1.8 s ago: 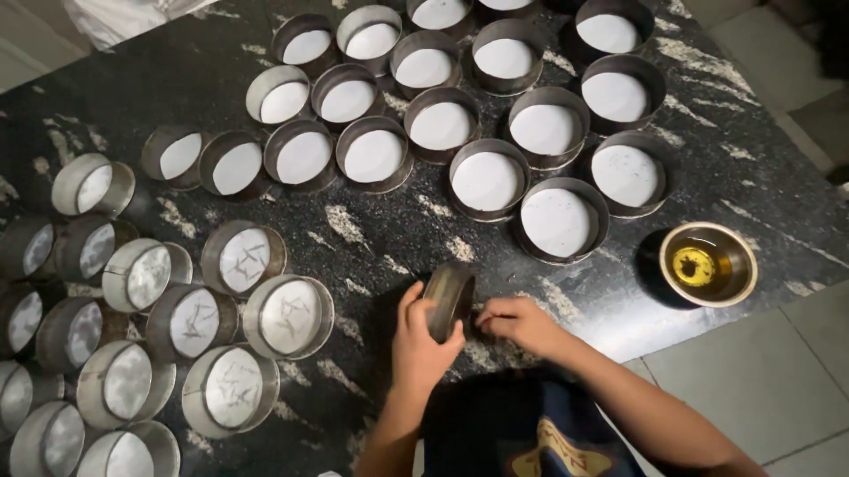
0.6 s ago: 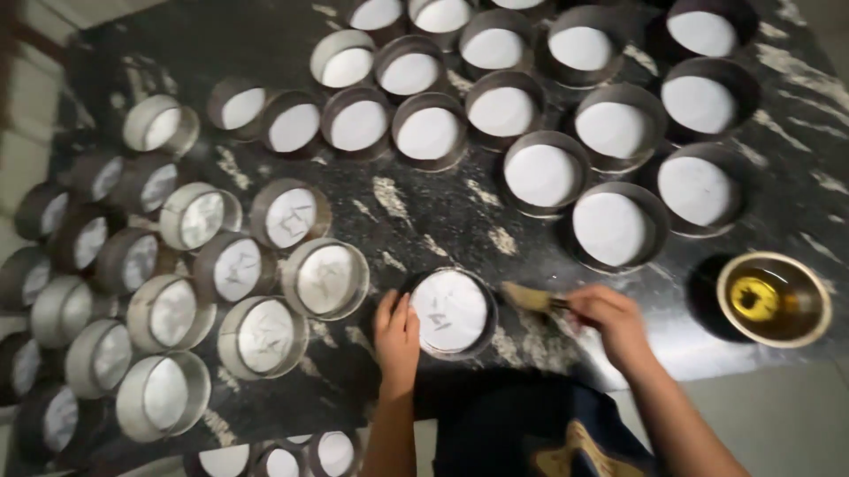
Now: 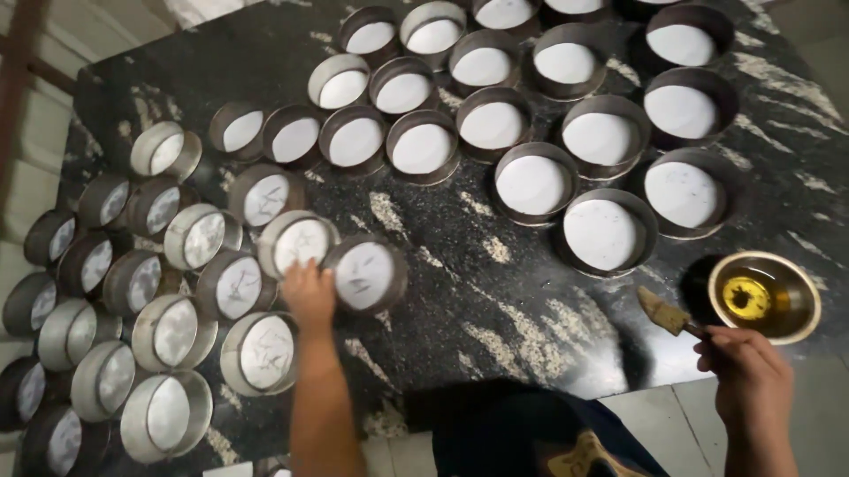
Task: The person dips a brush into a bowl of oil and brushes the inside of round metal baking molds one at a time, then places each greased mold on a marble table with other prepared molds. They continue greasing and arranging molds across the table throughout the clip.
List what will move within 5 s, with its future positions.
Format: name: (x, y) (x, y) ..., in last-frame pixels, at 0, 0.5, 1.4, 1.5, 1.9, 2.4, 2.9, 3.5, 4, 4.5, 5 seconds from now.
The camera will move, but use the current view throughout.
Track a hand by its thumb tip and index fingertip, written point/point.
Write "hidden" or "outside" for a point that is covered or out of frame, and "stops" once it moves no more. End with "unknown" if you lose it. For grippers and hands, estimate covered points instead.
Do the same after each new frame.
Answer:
pastry brush: (674, 318) (802, 319) (781, 313) (784, 312) (666, 290) (619, 306) (609, 299) hidden hidden hidden hidden
round metal baking mold: (365, 274) (365, 298) stops
round metal baking mold: (608, 232) (608, 232) (581, 282) (590, 282) (629, 281) (651, 277) (613, 285) (594, 281) (579, 292) (574, 289) (557, 296)
shiny silver round baking mold: (299, 246) (340, 238) stops
round metal baking mold: (265, 199) (314, 192) stops
left hand: (329, 272)/(310, 258) (480, 248)/(476, 247) (530, 284)/(514, 289) (547, 276)/(527, 274) (629, 269)/(616, 235) (626, 302)/(630, 257) (598, 302)/(594, 261) (583, 306)/(580, 263) (575, 304)/(563, 268) (573, 296)/(557, 262) (555, 306)/(531, 274)
right hand: (723, 341)/(708, 335) (831, 354)/(825, 346) (793, 343)/(795, 335) (791, 343)/(793, 336) (703, 319)/(699, 310) (629, 322)/(623, 315) (613, 322)/(609, 317) (604, 309)/(603, 299) (578, 337)/(567, 332) (575, 332)/(569, 330) (570, 326)/(570, 322)

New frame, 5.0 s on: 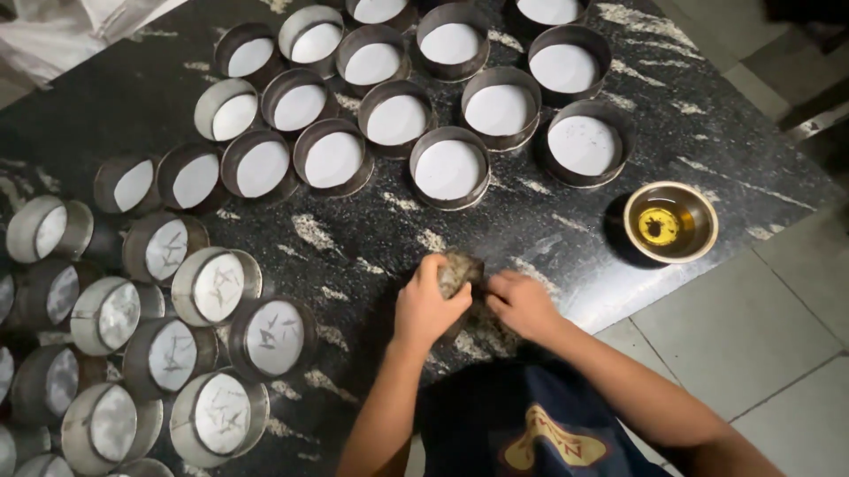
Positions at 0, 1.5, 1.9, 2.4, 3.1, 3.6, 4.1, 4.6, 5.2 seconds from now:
pastry brush: hidden (545, 270) (685, 223) (655, 226) (663, 226) (669, 227) (540, 223) hidden hidden
round metal baking mold: (272, 338) (226, 312) (222, 291) stops
round metal baking mold: (459, 281) (301, 333) (281, 333) stops
round metal baking mold: (450, 167) (450, 167) (450, 167) (448, 180) (493, 221) (514, 219) (516, 216) (513, 216) (495, 225)
left hand: (467, 288)/(439, 263) (261, 324)/(239, 321) (369, 211)/(362, 211) (427, 210)/(430, 227) (472, 221)/(448, 209) (512, 211)/(494, 184) (517, 213)/(501, 184) (506, 240)/(488, 204) (493, 249)/(472, 216)
right hand: (491, 300)/(491, 296) (582, 276)/(569, 272) (695, 247)/(693, 239) (667, 251)/(669, 240) (674, 248)/(678, 238) (679, 253)/(684, 246) (569, 239)/(565, 229) (529, 259)/(526, 257) (517, 267)/(509, 265)

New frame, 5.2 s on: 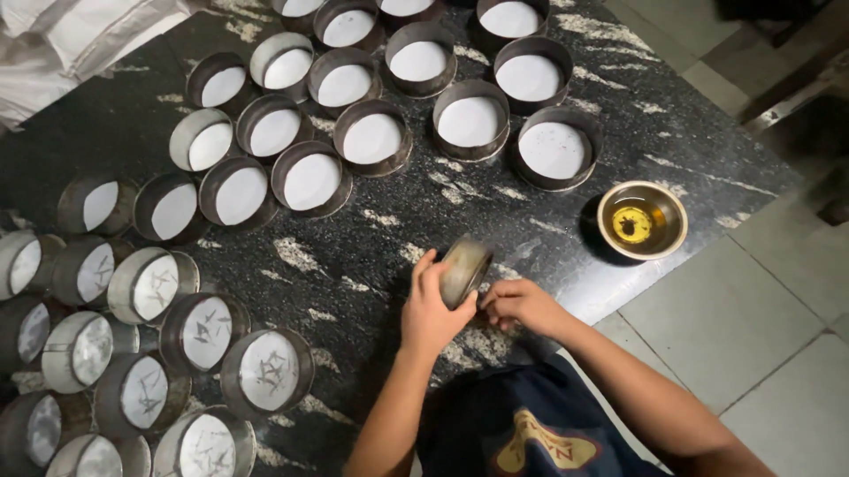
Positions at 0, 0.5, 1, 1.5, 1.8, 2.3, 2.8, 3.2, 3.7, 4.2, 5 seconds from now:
pastry brush: hidden hidden hidden hidden (454, 367) (510, 313) (523, 307) (520, 305) (522, 308) (520, 349) (558, 275)
round metal baking mold: (268, 371) (268, 371) (268, 371) (268, 371) (268, 371) (268, 371) (268, 371) (268, 371) (268, 371) (267, 396) (198, 335)
round metal baking mold: (464, 272) (455, 271) (450, 293) (431, 320) (415, 334) (349, 405) (363, 372) (391, 384) (334, 411) (381, 394) (247, 400)
left hand: (470, 287)/(446, 255) (461, 299)/(441, 265) (452, 306)/(431, 274) (429, 332)/(402, 308) (408, 361)/(385, 340) (318, 413)/(289, 408) (338, 389)/(307, 358) (352, 392)/(306, 385) (313, 410)/(285, 394) (350, 407)/(306, 383) (226, 372)/(197, 367)
right hand: (498, 299)/(490, 297) (493, 293)/(489, 289) (482, 313)/(477, 315) (475, 330)/(471, 333) (477, 334)/(472, 338) (547, 300)/(537, 303) (559, 300)/(548, 301) (557, 297)/(547, 297) (561, 302)/(551, 303) (557, 349)/(549, 347) (602, 285)/(593, 285)

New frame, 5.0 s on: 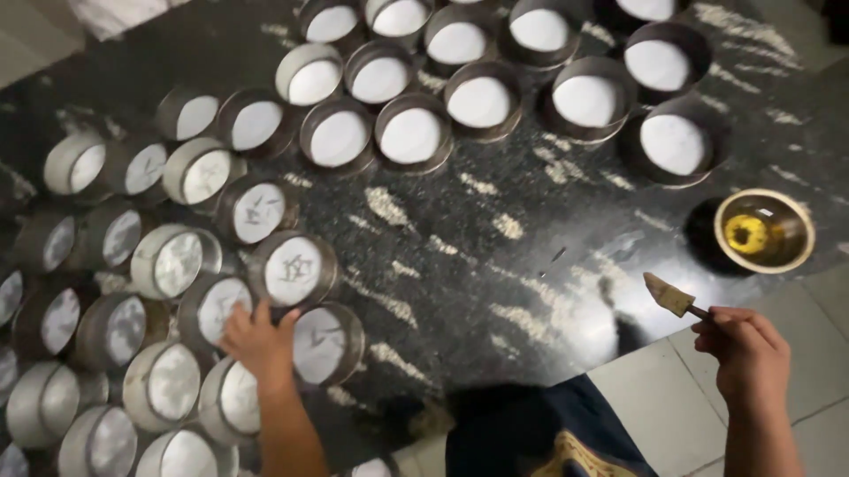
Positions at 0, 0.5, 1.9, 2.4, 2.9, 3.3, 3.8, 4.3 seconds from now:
pastry brush: (677, 299) (788, 288) (778, 267) hidden hidden hidden hidden hidden
round metal baking mold: (293, 269) (309, 249) stops
round metal baking mold: (325, 343) (325, 320) stops
round metal baking mold: (414, 133) (414, 133) (663, 216) (671, 210) (650, 226) (654, 217) (649, 217) (634, 228)
left hand: (308, 311)/(282, 299) (407, 186)/(412, 196) (637, 213)/(620, 183) (638, 225)/(630, 188) (620, 240)/(607, 210) (612, 253)/(597, 219) (604, 266)/(590, 220) (591, 273)/(579, 232)
right hand: (732, 322)/(719, 319) (828, 317)/(822, 313) (787, 291)/(787, 283) (627, 257)/(618, 252) (620, 273)/(614, 269) (622, 276)/(613, 275) (613, 273)/(605, 274) (608, 274)/(599, 274)

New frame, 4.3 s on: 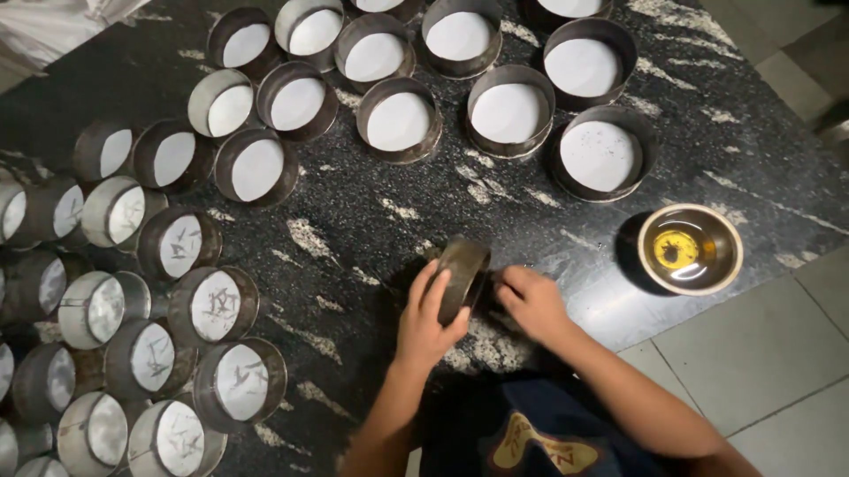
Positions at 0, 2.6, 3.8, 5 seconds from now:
pastry brush: hidden (626, 263) (672, 259) hidden
round metal baking mold: (463, 280) hidden (308, 314) (308, 314)
round metal baking mold: (170, 156) (303, 196) (412, 240) (480, 241)
round metal baking mold: (106, 152) (221, 146) (241, 146) (241, 146)
left hand: (465, 309)/(443, 270) (301, 155)/(276, 144) (361, 229)/(345, 232) (485, 256)/(470, 222)
right hand: (498, 299)/(492, 297) (691, 262)/(685, 261) (687, 289)/(690, 278) (508, 276)/(512, 270)

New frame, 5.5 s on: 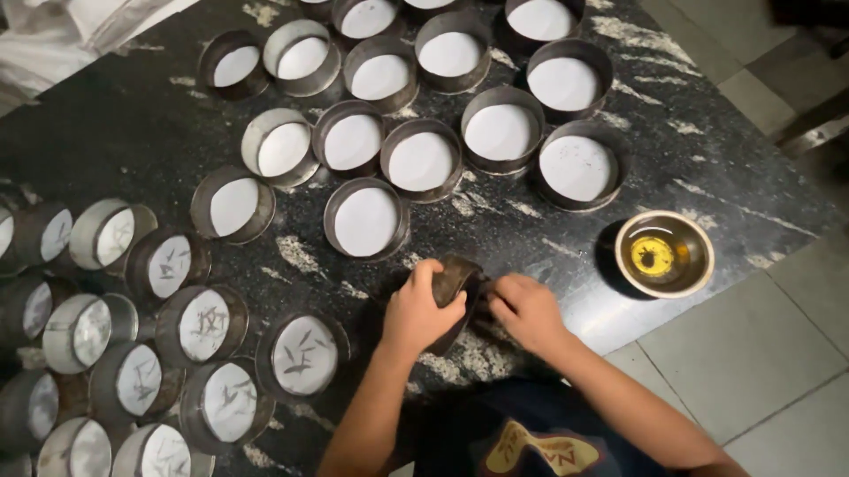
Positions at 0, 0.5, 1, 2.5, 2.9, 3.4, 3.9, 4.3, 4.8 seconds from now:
pastry brush: hidden hidden hidden (656, 272) (642, 277) (634, 264) (552, 265) (490, 266) hidden
round metal baking mold: (366, 219) (366, 219) (366, 219) (366, 219) (377, 242) (455, 259) (490, 244) (466, 258) (448, 259)
round metal baking mold: (452, 294) (445, 288) (456, 284) (264, 318) stops
left hand: (461, 294)/(434, 265) (457, 307)/(427, 269) (465, 322)/(446, 279) (318, 255)/(317, 266) (364, 278)/(376, 294) (431, 253)/(406, 234) (494, 253)/(484, 216) (467, 272)/(446, 236) (443, 285)/(423, 243)
right hand: (489, 311)/(484, 307) (485, 313)/(479, 316) (493, 302)/(493, 301) (686, 300)/(680, 296) (657, 297)/(659, 289) (654, 288)/(652, 280) (505, 290)/(494, 291) (491, 288)/(487, 285) (483, 296)/(473, 300)

